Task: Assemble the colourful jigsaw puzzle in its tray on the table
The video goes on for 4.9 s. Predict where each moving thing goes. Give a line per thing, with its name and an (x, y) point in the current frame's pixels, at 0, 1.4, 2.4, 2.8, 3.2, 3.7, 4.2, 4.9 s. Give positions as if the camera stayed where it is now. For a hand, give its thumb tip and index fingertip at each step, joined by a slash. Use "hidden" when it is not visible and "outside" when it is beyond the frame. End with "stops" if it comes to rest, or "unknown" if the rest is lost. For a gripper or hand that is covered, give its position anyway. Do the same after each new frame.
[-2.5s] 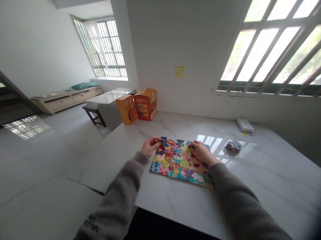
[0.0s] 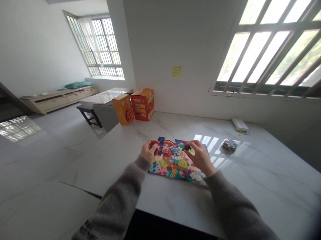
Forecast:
dark blue puzzle piece: (178, 141) (178, 141) (174, 139) (168, 140) stops
red and teal puzzle piece: (187, 147) (187, 158) hidden hidden hidden hidden (189, 156) (186, 157)
right hand: (186, 151)/(185, 147) (187, 158)/(186, 157) (176, 144)/(171, 138) (169, 144)/(165, 138) (169, 144)/(165, 139) (172, 143)/(168, 141) (185, 148)/(182, 146) (187, 160)/(185, 156)

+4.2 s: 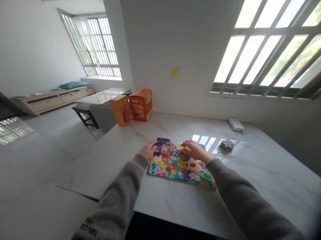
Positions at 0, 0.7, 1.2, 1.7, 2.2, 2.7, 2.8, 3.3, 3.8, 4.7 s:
light blue leaf-patterned puzzle piece: (174, 152) (174, 152) (174, 152) (174, 152) (174, 152) (174, 151) (174, 151) (172, 149) (160, 155) (156, 156)
left hand: (155, 146)/(159, 142) (162, 147)/(163, 143) (162, 147)/(163, 144) (158, 145)/(160, 141) (157, 146)/(159, 142) (160, 148)/(162, 143) (160, 149)/(163, 144) (157, 146)/(159, 142) (158, 154)/(157, 155) (146, 165)/(147, 165)
right hand: (184, 149)/(181, 147) (186, 160)/(183, 156) (187, 158)/(183, 154) (190, 162)/(186, 159) (180, 154)/(177, 149) (175, 156)/(175, 149) (175, 155)/(174, 147) (175, 146)/(171, 145) (165, 155)/(161, 155) (159, 153)/(155, 152)

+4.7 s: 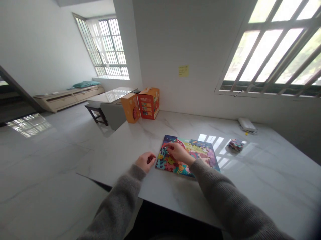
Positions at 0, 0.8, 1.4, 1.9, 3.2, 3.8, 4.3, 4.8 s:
light blue leaf-patterned puzzle piece: (165, 152) (174, 152) (176, 153) (177, 154) (177, 154) (175, 154) (164, 164) (166, 165)
left hand: (155, 159)/(155, 160) (159, 169)/(161, 159) (158, 169)/(160, 159) (155, 166)/(159, 157) (157, 168)/(160, 159) (157, 168)/(160, 159) (158, 167)/(160, 159) (161, 167)/(163, 163)
right hand: (167, 149)/(163, 148) (177, 149)/(173, 148) (181, 150)/(177, 149) (186, 152)/(181, 150) (182, 154)/(179, 150) (178, 153)/(176, 149) (170, 162)/(165, 159) (180, 168)/(177, 167)

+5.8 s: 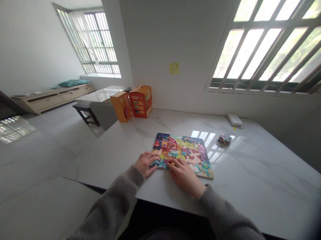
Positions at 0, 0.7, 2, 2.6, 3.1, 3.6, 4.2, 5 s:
left hand: (156, 166)/(160, 161) (152, 166)/(157, 162) (147, 164)/(156, 163) (148, 166)/(156, 164) (152, 165)/(156, 166) (153, 165)/(155, 166) (149, 165)/(149, 164) (149, 165)/(149, 164)

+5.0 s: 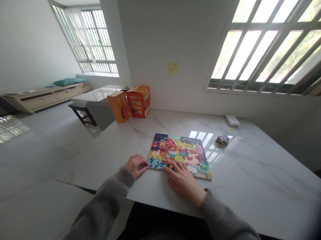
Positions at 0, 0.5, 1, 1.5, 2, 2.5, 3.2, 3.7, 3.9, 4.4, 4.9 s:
red and teal puzzle piece: (184, 153) (184, 153) (184, 153) (184, 152) (178, 147) (166, 151) (152, 147) (154, 153) stops
left hand: (147, 166)/(146, 166) (147, 166)/(146, 166) (145, 164)/(146, 162) (145, 163)/(146, 163) (145, 162)/(146, 162) (152, 154)/(153, 154) (152, 148)/(150, 144) (152, 151)/(151, 149) (152, 151)/(151, 150) (149, 152)/(151, 150) (149, 153)/(152, 152)
right hand: (170, 178)/(163, 169) (203, 175)/(200, 165) (192, 156)/(189, 152) (184, 154)/(187, 151) (180, 147)/(181, 145) (166, 151)/(167, 145) (166, 150)/(165, 146) (159, 162)/(154, 160) (159, 165)/(153, 160) (159, 165)/(152, 160) (159, 158)/(155, 153)

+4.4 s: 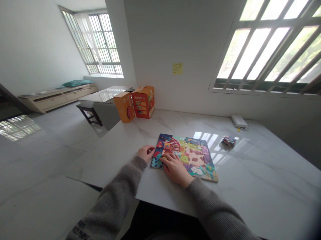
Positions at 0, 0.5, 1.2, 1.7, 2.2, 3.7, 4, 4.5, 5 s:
small stack of puzzle pieces: hidden hidden hidden hidden hidden (232, 141) (202, 140) (181, 146) (173, 142)
left hand: (154, 152)/(156, 150) (154, 152)/(157, 152) (155, 160)/(155, 152) (153, 169)/(156, 156) (154, 164)/(155, 154) (185, 149)/(187, 149) (183, 142)/(184, 140) (182, 144)/(182, 139) (179, 141)/(177, 138)
right hand: (164, 165)/(158, 160) (164, 158)/(160, 153) (164, 158)/(160, 152) (163, 162)/(160, 155) (168, 162)/(163, 156) (230, 139)/(236, 137) (199, 144)/(203, 139) (188, 149)/(189, 143) (193, 146)/(192, 150)

